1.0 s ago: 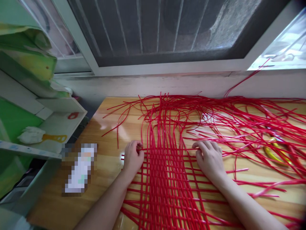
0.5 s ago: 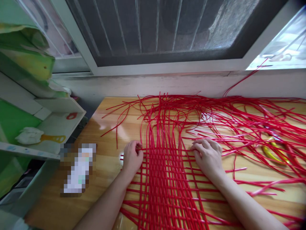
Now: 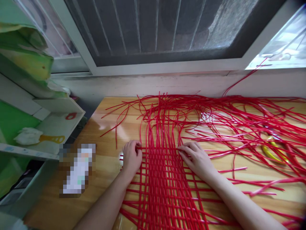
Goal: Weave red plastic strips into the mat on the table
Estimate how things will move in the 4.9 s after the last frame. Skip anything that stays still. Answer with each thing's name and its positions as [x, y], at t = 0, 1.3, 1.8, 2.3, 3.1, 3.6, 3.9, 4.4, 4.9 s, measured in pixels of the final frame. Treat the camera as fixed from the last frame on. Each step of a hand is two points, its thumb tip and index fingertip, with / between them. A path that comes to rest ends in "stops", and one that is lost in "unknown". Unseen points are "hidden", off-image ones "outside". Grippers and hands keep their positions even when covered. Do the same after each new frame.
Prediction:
red plastic strip: [173, 149] [170, 148] [167, 148] [166, 149] [154, 147] stops
left hand: [137, 150]/[141, 146] [138, 149]/[141, 146] [138, 149]/[141, 146] [137, 149]/[141, 146] [141, 146]/[141, 144] [137, 145]/[139, 142] [132, 143]/[132, 139] [134, 144]/[133, 139] [129, 149]/[136, 149]
right hand: [182, 152]/[178, 148] [179, 153]/[172, 146] [179, 154]/[169, 147] [179, 155]/[169, 147] [165, 154]/[158, 146] [162, 155]/[155, 146] stops

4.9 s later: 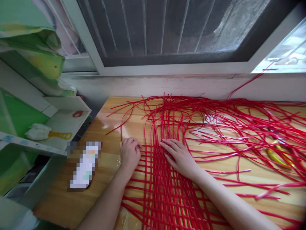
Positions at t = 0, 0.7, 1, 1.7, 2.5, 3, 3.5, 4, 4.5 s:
red plastic strip: [157, 146] [148, 146] [149, 146] [152, 145] [148, 143] [147, 144] [147, 144] [146, 143] [150, 146]
left hand: [134, 148]/[141, 148] [137, 149]/[144, 146] [140, 150]/[145, 149] [146, 149]/[146, 149] [142, 150]/[146, 145] [138, 150]/[145, 147] [139, 149]/[144, 146] [141, 148]/[138, 150] [148, 151]/[152, 143]
right hand: [168, 155]/[160, 144] [148, 153]/[151, 154] [153, 151]/[154, 153] [158, 151]/[159, 152] [148, 153]/[151, 151] [149, 150]/[150, 150] [153, 154]/[148, 151] [154, 152]/[148, 144] [156, 153]/[148, 146]

